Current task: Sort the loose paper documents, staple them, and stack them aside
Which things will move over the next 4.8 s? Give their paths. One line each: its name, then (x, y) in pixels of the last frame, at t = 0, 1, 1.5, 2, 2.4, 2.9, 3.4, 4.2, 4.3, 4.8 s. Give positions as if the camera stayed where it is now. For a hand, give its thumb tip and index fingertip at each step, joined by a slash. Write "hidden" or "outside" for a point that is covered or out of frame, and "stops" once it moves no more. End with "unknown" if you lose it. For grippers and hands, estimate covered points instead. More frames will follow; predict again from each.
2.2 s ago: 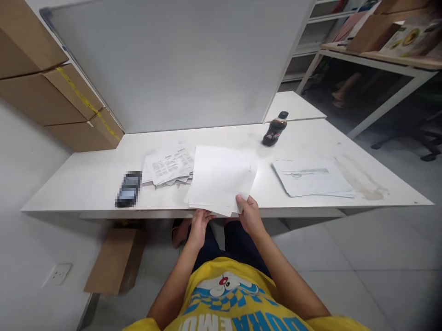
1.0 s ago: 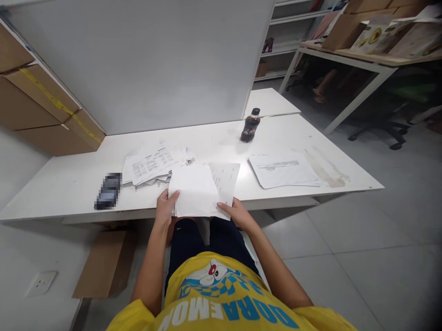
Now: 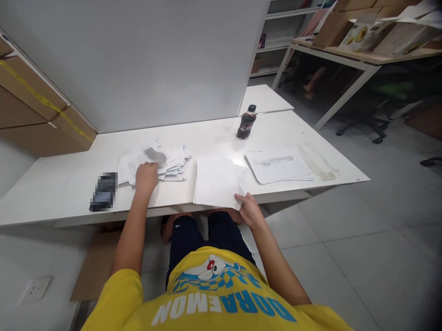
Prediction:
white text document sheets: (218, 182) (329, 172) (229, 194) (227, 193) (230, 188) (222, 200) (212, 210) (223, 200) (225, 200) (243, 184)
left hand: (156, 169)/(160, 166) (123, 171)/(126, 172) (158, 179)/(154, 172) (205, 200)/(200, 190) (208, 196)/(208, 202) (223, 221)/(221, 212) (203, 226)/(203, 224) (198, 208)/(190, 195) (200, 208)/(194, 196) (223, 192)/(219, 173)
right hand: (235, 195)/(234, 190) (281, 181)/(273, 171) (244, 211)/(233, 200) (251, 208)/(237, 197) (253, 203)/(243, 191) (241, 211)/(231, 200) (241, 211)/(244, 206) (250, 205)/(245, 204) (253, 205)/(248, 204) (265, 190)/(257, 187)

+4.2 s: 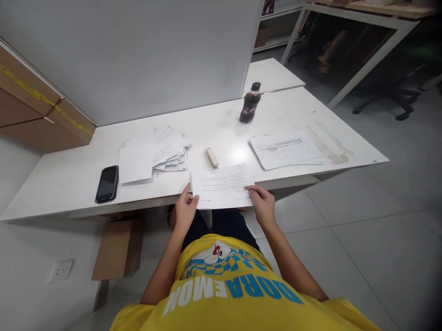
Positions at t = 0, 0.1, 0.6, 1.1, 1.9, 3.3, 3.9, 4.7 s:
white text document sheets: (221, 188) (222, 187) (242, 170) (244, 167) (278, 150) stops
white sheet with outlined form: (137, 162) (137, 162) (137, 162) (137, 162) (137, 162) (201, 198) (217, 196) (219, 205)
white printed text pages: hidden hidden hidden hidden hidden (150, 153) (152, 155) (208, 184)
small cream stapler: (213, 157) (213, 157) (211, 155) (211, 155) (208, 157) (192, 159) stops
left hand: (197, 196)/(190, 184) (200, 196)/(194, 184) (223, 179)/(219, 160) (216, 174)/(221, 160) (220, 180)/(217, 160) (168, 196)/(169, 191) (148, 174)/(150, 169) (189, 211)/(197, 206)
right hand: (251, 191)/(246, 190) (254, 191)/(249, 190) (267, 176)/(259, 172) (270, 172)/(262, 169) (311, 149)/(319, 142) (213, 221)/(207, 208) (221, 201)/(228, 191) (211, 207)/(213, 193)

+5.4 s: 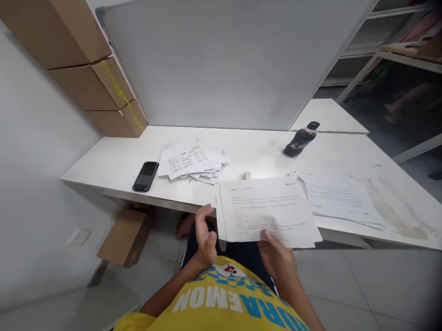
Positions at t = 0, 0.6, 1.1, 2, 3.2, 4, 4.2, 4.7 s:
white printed text pages: (266, 212) (253, 198) (247, 191) (261, 216) (278, 207) (255, 246) (257, 232) (279, 219)
right hand: (262, 228)/(267, 209) (270, 201)/(273, 190) (266, 197)/(267, 188) (286, 221)/(293, 206) (252, 206)/(241, 194) (278, 246)/(265, 231) (298, 251)/(292, 229) (314, 244)/(307, 228)

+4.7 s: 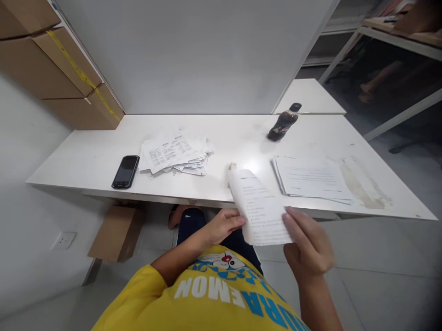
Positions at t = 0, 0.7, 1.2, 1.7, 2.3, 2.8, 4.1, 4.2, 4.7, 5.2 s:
white printed text pages: (259, 211) (312, 176) (309, 175) (318, 176) stops
white sheets with printed tables: (170, 153) (177, 151) (173, 146) (181, 170) (198, 193) (208, 202) (234, 216) (240, 215) (255, 194) (271, 194)
white sheet with faint lines: hidden hidden hidden hidden hidden hidden (163, 127) (174, 135) (183, 142) (183, 142)
left hand: (247, 220)/(252, 226) (179, 158)/(176, 149) (182, 161)/(180, 150) (179, 186)/(181, 183) (198, 217)/(201, 215) (177, 203)/(182, 190) (171, 138)/(160, 128) (168, 149)/(162, 141) (217, 184)/(221, 176) (237, 187)/(242, 175)
right hand: (293, 229)/(285, 217) (313, 196)/(308, 180) (319, 191)/(315, 178) (290, 203)/(286, 192) (212, 206)/(211, 198) (231, 204)/(229, 210) (261, 219)/(262, 221) (268, 219)/(269, 221) (281, 207)/(282, 207) (297, 199)/(294, 199)

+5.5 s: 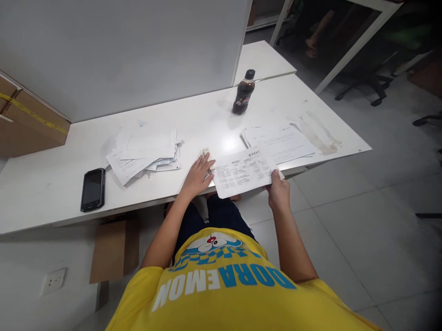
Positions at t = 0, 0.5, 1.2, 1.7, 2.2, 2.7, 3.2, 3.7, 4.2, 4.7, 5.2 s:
white sheets with printed tables: (245, 172) (245, 172) (244, 172) (243, 170) (242, 167) (351, 132) (282, 151) stops
right hand: (273, 169)/(266, 172) (262, 173)/(259, 170) (229, 197)/(228, 197) (226, 192)/(226, 195) (226, 186)/(222, 198) (287, 153)/(284, 156) (271, 158)/(274, 175) (243, 197)/(247, 209) (222, 209)/(227, 221) (219, 204)/(224, 216) (213, 207)/(218, 217)

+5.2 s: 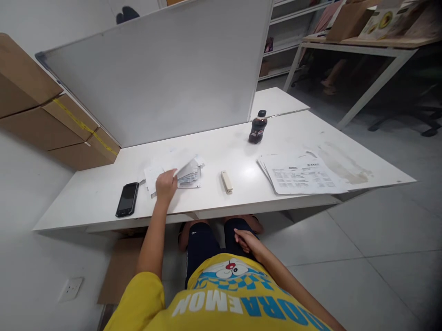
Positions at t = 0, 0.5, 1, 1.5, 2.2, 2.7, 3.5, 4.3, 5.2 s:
white sheets with short text lines: (176, 171) (205, 200) (195, 208) (190, 199) (237, 215) (245, 201) (254, 192) (247, 197) (307, 170)
left hand: (175, 175)/(178, 172) (185, 214)/(184, 211) (173, 211)/(170, 209) unknown
right hand: (232, 227)/(237, 240) (238, 209)/(229, 199) (214, 198)/(212, 192) (211, 194)/(208, 192) (263, 214)/(260, 201) (261, 202)/(260, 189) (236, 192)/(227, 189) (235, 206)/(232, 192) (307, 188)/(298, 177)

